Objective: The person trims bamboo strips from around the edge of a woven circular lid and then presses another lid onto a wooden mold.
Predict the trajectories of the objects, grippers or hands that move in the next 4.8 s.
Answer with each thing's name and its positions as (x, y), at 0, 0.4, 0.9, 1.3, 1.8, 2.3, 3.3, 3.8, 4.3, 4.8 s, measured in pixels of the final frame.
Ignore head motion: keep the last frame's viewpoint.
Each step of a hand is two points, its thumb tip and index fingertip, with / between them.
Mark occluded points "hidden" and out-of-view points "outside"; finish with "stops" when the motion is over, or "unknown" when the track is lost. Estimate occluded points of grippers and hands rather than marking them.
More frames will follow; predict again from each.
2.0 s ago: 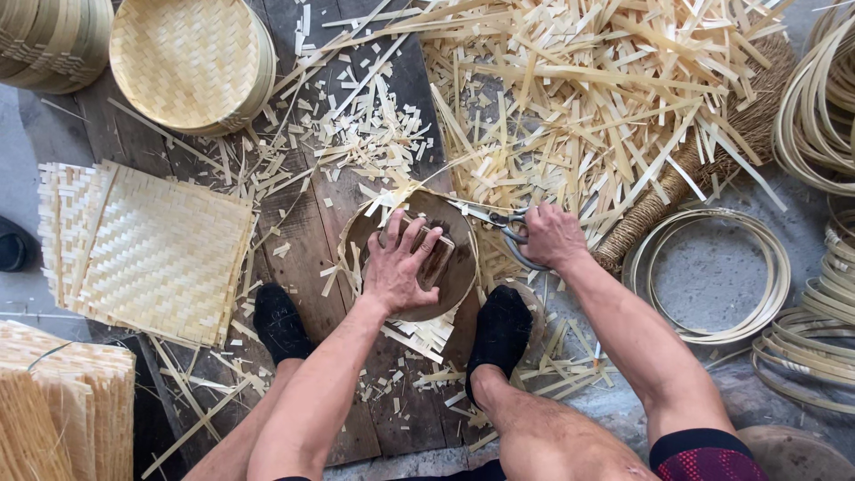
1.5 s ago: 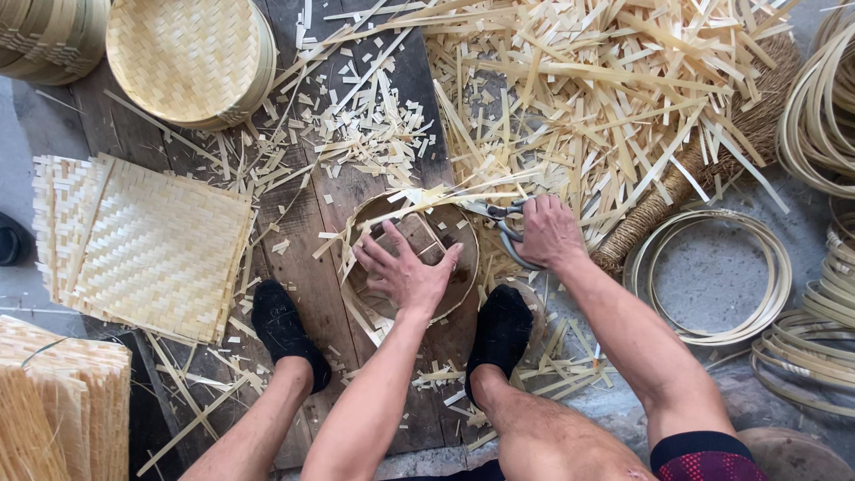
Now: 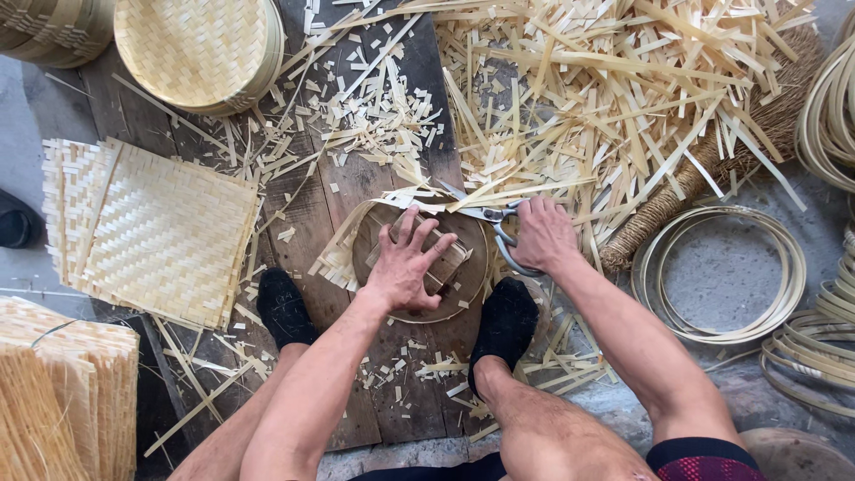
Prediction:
large metal scissors: (493, 215) (488, 209) (480, 213) (481, 214) (483, 210) (482, 209) (484, 208) (473, 213) (559, 153) (566, 149)
left hand: (433, 304)/(451, 237) (454, 247)/(388, 211) (456, 277)/(416, 215) (451, 293)/(435, 221) (430, 305)/(448, 233) (458, 276)/(412, 216) (439, 307)/(455, 249) (434, 315)/(462, 267) (432, 232)/(428, 206) (430, 202)/(420, 201)
right hand: (503, 237)/(531, 215) (499, 228)/(531, 209) (495, 233)/(512, 205) (491, 227)/(515, 199) (509, 209)/(516, 201) (511, 209)/(524, 203) (499, 231)/(528, 196) (492, 241)/(516, 206) (556, 197)/(587, 176) (477, 247)/(482, 252)

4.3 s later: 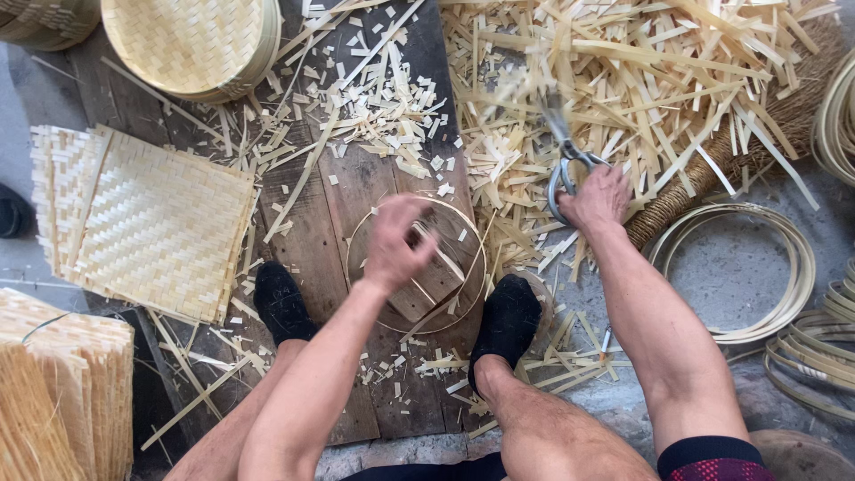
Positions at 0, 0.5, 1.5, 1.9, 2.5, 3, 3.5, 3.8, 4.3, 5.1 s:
round wooden mold with block handle: (415, 265) (415, 265) (422, 270) (415, 240) (432, 209) (456, 189) (492, 227) (431, 217) (405, 221) (405, 221)
round woven bamboo lid: (415, 265) (423, 265) (422, 271) (415, 241) (413, 198) (438, 164) (339, 206) (322, 223) (398, 212) (251, 45)
left hand: (435, 231)/(432, 204) (435, 199)/(424, 198) (362, 254)/(354, 253) (387, 285)/(395, 282) (399, 241)/(389, 205) (404, 192)/(404, 164) (259, 191)/(268, 189) (210, 197)/(232, 205) (330, 159)/(334, 160) (257, 146)/(263, 129)
right hand: (563, 194)/(596, 173) (481, 245)/(487, 251) (484, 254)/(483, 253) (476, 264)/(472, 267) (428, 248)/(492, 179) (440, 239)/(486, 174) (550, 226)/(505, 214) (494, 227)/(452, 230) (464, 285)/(468, 281) (462, 289)/(463, 284)

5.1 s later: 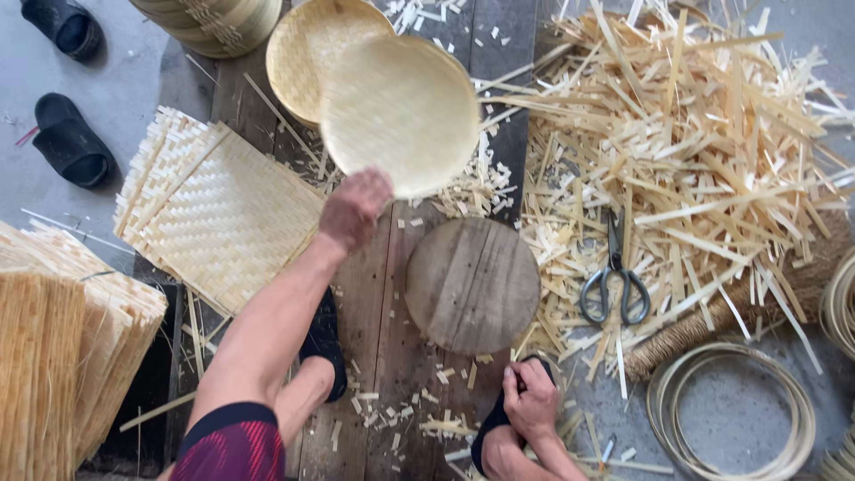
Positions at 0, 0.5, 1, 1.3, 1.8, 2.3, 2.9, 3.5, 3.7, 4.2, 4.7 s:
round woven bamboo lid: (399, 116) (325, 59) (356, 75) stops
woven bamboo sheet: (234, 218) (234, 218) (234, 218) (234, 218) (224, 221) (239, 239) (201, 194) (485, 294) (484, 288) (487, 278) (506, 286)
left hand: (377, 190)/(386, 179) (338, 126)/(352, 120) (330, 144)/(324, 112) (296, 270)/(234, 231) (275, 267)/(271, 255) (293, 300)/(259, 265) (177, 229)/(191, 232) (459, 374)/(460, 346) (413, 283)/(400, 274) (406, 274)/(402, 261) (376, 263)/(358, 249)
right hand: (508, 371)/(509, 367) (505, 379)/(507, 374) (506, 378)/(507, 373) (501, 378)/(504, 374) (501, 377)/(503, 374) (505, 382)/(506, 379) (507, 378)/(508, 375) (544, 316)/(545, 309) (542, 315)/(545, 311) (609, 329)/(625, 325) (706, 436)/(709, 437)

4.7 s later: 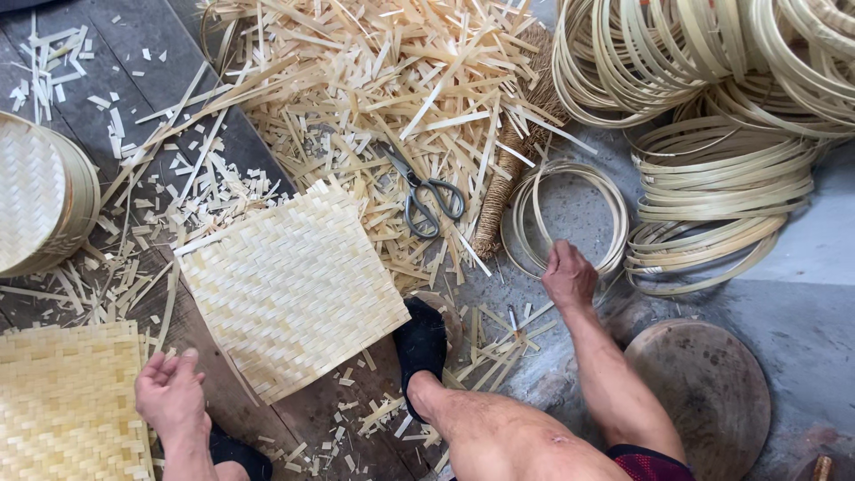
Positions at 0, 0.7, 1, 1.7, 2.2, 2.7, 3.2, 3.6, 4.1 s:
thin bamboo hoop: (577, 218) (333, 305) (366, 389) (207, 309) (281, 342) (263, 299) (310, 272) (310, 264) (317, 269)
left hand: (192, 352)/(165, 354) (235, 269)/(255, 254) (197, 350)/(259, 337) (37, 391)/(100, 374) (135, 324)/(152, 360) (126, 325)/(159, 350) (254, 304)/(242, 297) (253, 295)/(242, 293) (260, 301)/(252, 299)
right hand: (551, 252)/(554, 251) (360, 345)/(341, 306) (264, 350)/(258, 324) (301, 187)/(282, 210) (310, 237)/(302, 251) (336, 195)/(362, 231) (366, 235)/(369, 221) (367, 227)/(372, 216) (372, 228)/(376, 220)

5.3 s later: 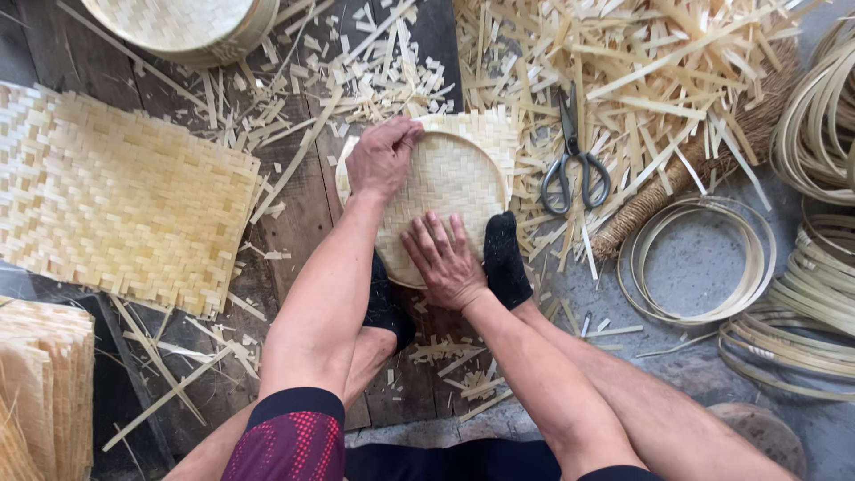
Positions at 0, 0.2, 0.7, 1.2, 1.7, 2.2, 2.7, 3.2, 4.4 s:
large metal scissors: (572, 148) (572, 148) (572, 148) (572, 148) (572, 148) (572, 148) (572, 148) (564, 168) (506, 205)
round wooden mold with block handle: hidden hidden hidden hidden hidden hidden (407, 216) (416, 216) (420, 240)
woven bamboo sheet: (430, 200) (432, 195) (427, 211) (425, 214) (422, 216) (434, 216) (430, 220) (444, 201) (436, 245)
thin bamboo hoop: (430, 207) (431, 205) (425, 218) (422, 220) (418, 222) (423, 209) (409, 221) (417, 217) (421, 242)
left hand: (420, 132)/(419, 124) (418, 127)/(416, 116) (419, 131)/(418, 135) (417, 131)/(405, 152) (382, 141)/(377, 175) (423, 167)/(399, 152) (372, 287)/(373, 265) (457, 239)/(411, 173) (468, 262)/(426, 200)
right hand: (417, 275)/(402, 228) (398, 283)/(407, 226) (430, 150)/(438, 132) (474, 138)/(472, 170) (472, 143)/(470, 172) (650, 154)/(664, 168) (553, 215)/(568, 201) (539, 222)/(567, 200) (495, 228)/(524, 212)

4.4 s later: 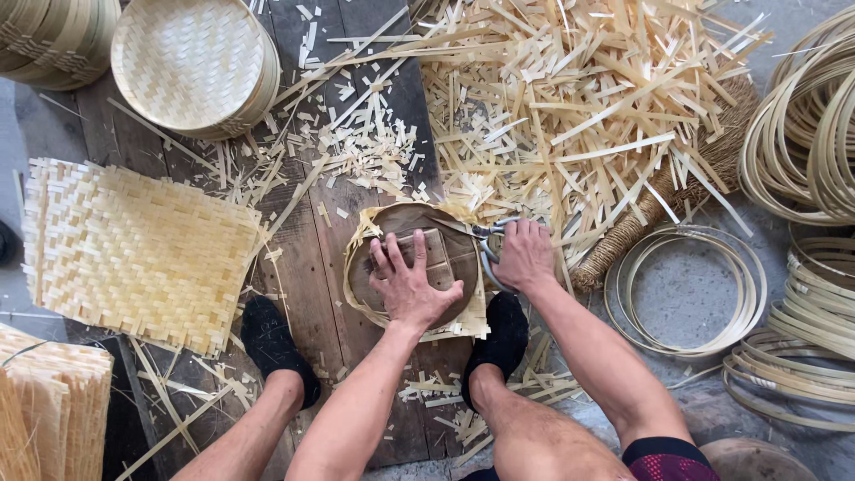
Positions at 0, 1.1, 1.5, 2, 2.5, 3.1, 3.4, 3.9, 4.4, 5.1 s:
left hand: (459, 286)/(416, 229) (450, 264)/(384, 224) (457, 273)/(406, 223) (457, 297)/(435, 230) (435, 307)/(450, 245) (451, 268)/(392, 222) (455, 285)/(412, 227) (443, 308)/(432, 238) (450, 283)/(389, 231) (438, 317)/(426, 234)
right hand: (490, 253)/(518, 237) (504, 242)/(522, 229) (490, 254)/(521, 225) (501, 245)/(520, 225) (502, 243)/(517, 230) (510, 237)/(521, 229) (496, 242)/(513, 225) (504, 246)/(522, 232) (505, 239)/(519, 229) (505, 235)/(515, 228)

